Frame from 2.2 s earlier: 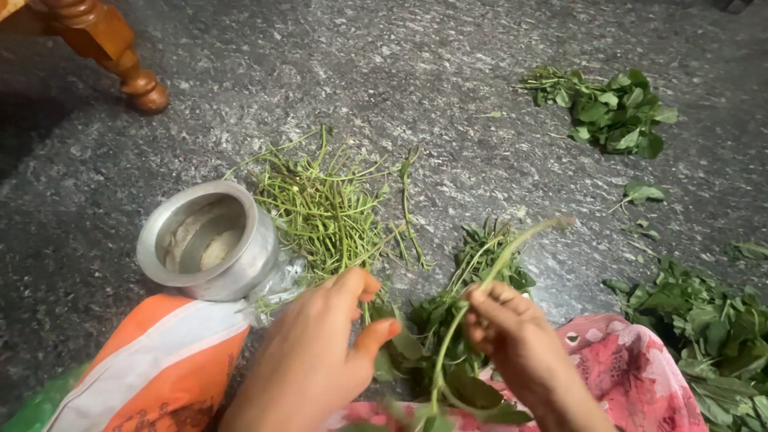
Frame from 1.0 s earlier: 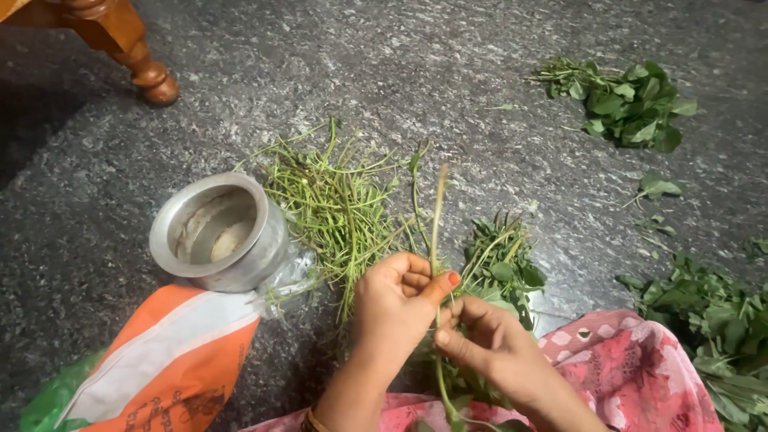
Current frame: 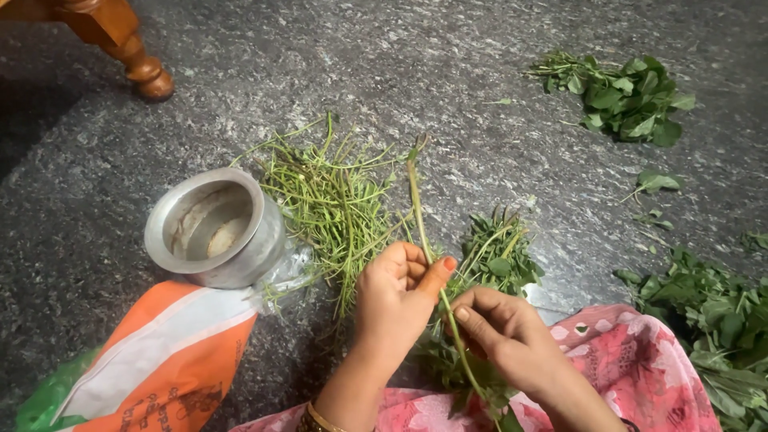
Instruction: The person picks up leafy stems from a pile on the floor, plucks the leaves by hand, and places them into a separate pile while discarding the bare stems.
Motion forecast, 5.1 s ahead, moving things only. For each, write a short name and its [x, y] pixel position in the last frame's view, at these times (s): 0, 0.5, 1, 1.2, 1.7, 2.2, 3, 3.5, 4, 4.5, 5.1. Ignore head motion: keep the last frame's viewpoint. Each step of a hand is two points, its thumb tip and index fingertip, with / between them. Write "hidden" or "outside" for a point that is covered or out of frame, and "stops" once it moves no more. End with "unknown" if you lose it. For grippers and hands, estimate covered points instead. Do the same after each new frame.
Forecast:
long thick leafy stem: [446, 306] [405, 304] [380, 249] [409, 279] [412, 253] [393, 208] [344, 221] [330, 222] [311, 261] [303, 254] [296, 249]
left hand: [450, 261]/[434, 269] [408, 242]/[417, 255] [362, 217]/[370, 209] [426, 252]/[417, 241] [430, 253]/[430, 264] [411, 240]/[420, 244] [421, 253]/[438, 247] [419, 249]/[440, 247] [401, 235]/[416, 230] [412, 240]/[428, 237] [379, 229]/[392, 224]
right hand: [458, 313]/[451, 327] [454, 331]/[455, 349] [449, 342]/[446, 341] [451, 336]/[450, 333] [456, 321]/[446, 330] [482, 316]/[476, 331] [513, 273]/[509, 271] [462, 325]/[451, 315] [468, 319]/[468, 328] [485, 311]/[471, 322] [500, 288]/[484, 288]

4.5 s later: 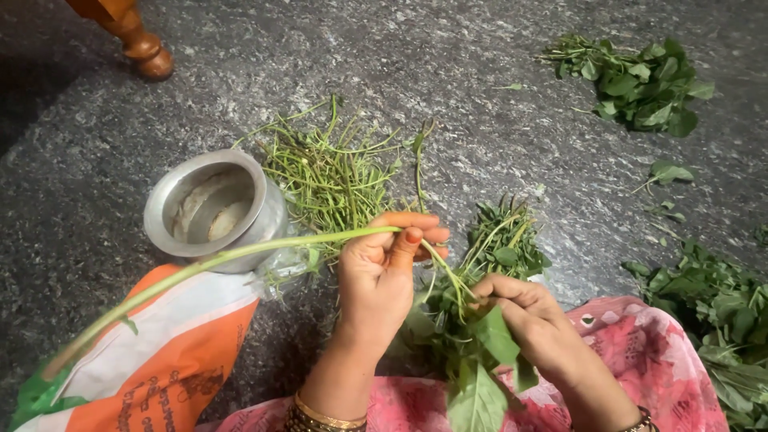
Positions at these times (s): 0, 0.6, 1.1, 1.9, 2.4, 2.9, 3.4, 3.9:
long thick leafy stem: [306, 240] [298, 235] [358, 264] [368, 173] [358, 174] [283, 188] [325, 206] [276, 208]
left hand: [418, 227]/[434, 225] [384, 216]/[397, 211] [420, 234]/[428, 221] [396, 225]/[402, 225] [388, 221]/[392, 223] [358, 213]/[369, 210] [398, 222]/[415, 223] [361, 210]/[375, 208]
right hand: [490, 301]/[476, 312] [506, 278]/[489, 277] [486, 274]/[473, 290] [468, 299]/[457, 292] [465, 316]/[461, 321] [493, 289]/[475, 296] [455, 342]/[432, 320] [440, 326]/[432, 336]

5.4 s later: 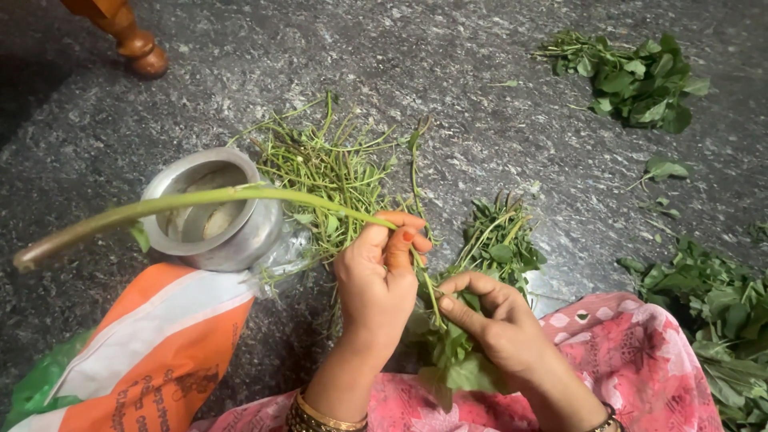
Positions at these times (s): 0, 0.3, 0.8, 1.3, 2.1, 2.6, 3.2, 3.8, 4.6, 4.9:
long thick leafy stem: [312, 200] [289, 217] [250, 208] [270, 190] [274, 187] [264, 196] [313, 199] [322, 199] [280, 182] [261, 185]
handful of plucked green leaves: hidden [511, 347] [652, 272] hidden hidden hidden hidden hidden hidden hidden
left hand: [408, 223]/[418, 224] [375, 217]/[388, 215] [323, 205]/[333, 198] [362, 209]/[369, 202] [360, 208]/[368, 203] [346, 206]/[355, 201] [368, 212]/[372, 206] [371, 214]/[372, 206] [354, 211]/[359, 202] [343, 209]/[351, 201]
right hand: [443, 303]/[440, 298] [455, 310]/[457, 310] [642, 260]/[640, 250] unknown

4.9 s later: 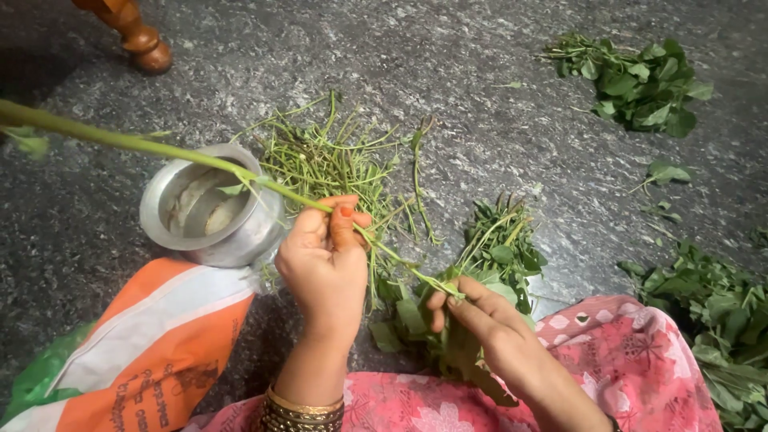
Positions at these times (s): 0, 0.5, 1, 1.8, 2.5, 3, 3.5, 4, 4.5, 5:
long thick leafy stem: [264, 181] [272, 182] [271, 178] [267, 184] [243, 203] [270, 185] [285, 182] [258, 183] [295, 161] [400, 221]
handful of plucked green leaves: hidden hidden [499, 343] [493, 351] [556, 316] [521, 311] [503, 332] [487, 344] [562, 313] [739, 343]
left hand: [345, 206]/[354, 199] [352, 206]/[359, 202] [352, 207]/[361, 201] [353, 212]/[362, 205] [328, 212]/[338, 206] [370, 219]/[381, 214] [378, 223]/[387, 220] [346, 210]/[355, 206] [346, 225]/[347, 226] [425, 279]/[422, 255]
right hand: [453, 302]/[436, 311] [464, 307]/[451, 326] [473, 291]/[454, 275] [475, 294]/[466, 298] [556, 258]/[557, 254] [516, 271]/[494, 268] [499, 308]/[461, 285] [465, 292]/[450, 298] [552, 291]/[528, 297] [712, 331]/[725, 315]

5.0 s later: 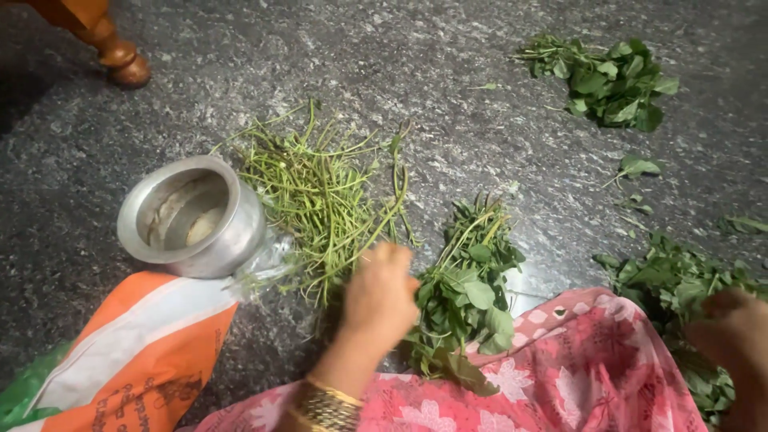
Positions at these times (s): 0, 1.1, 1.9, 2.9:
short thin leafy stem: hidden [481, 322] [432, 276] [420, 271]
left hand: [404, 282]/[401, 258] [488, 325]/[474, 312] [422, 249]/[434, 253] [419, 241]/[431, 246]
right hand: [689, 319]/[701, 303] [487, 286]/[482, 272] [470, 312]/[467, 292] [437, 320]/[433, 322]

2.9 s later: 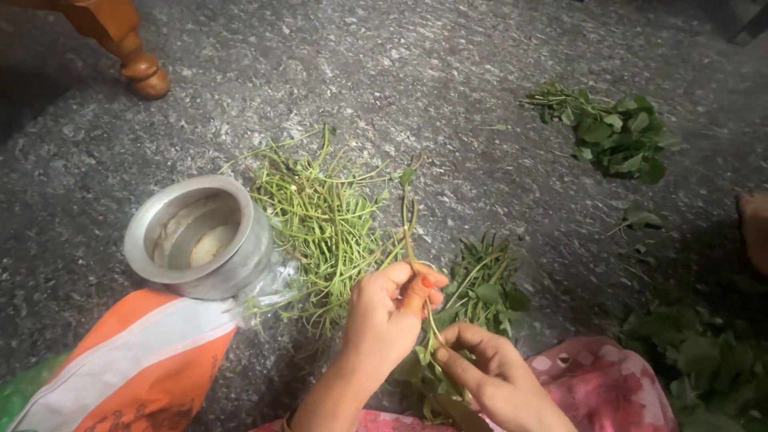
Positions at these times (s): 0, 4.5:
short thin leafy stem: [427, 306] [381, 272]
left hand: [431, 276]/[441, 281] [397, 283]/[417, 284]

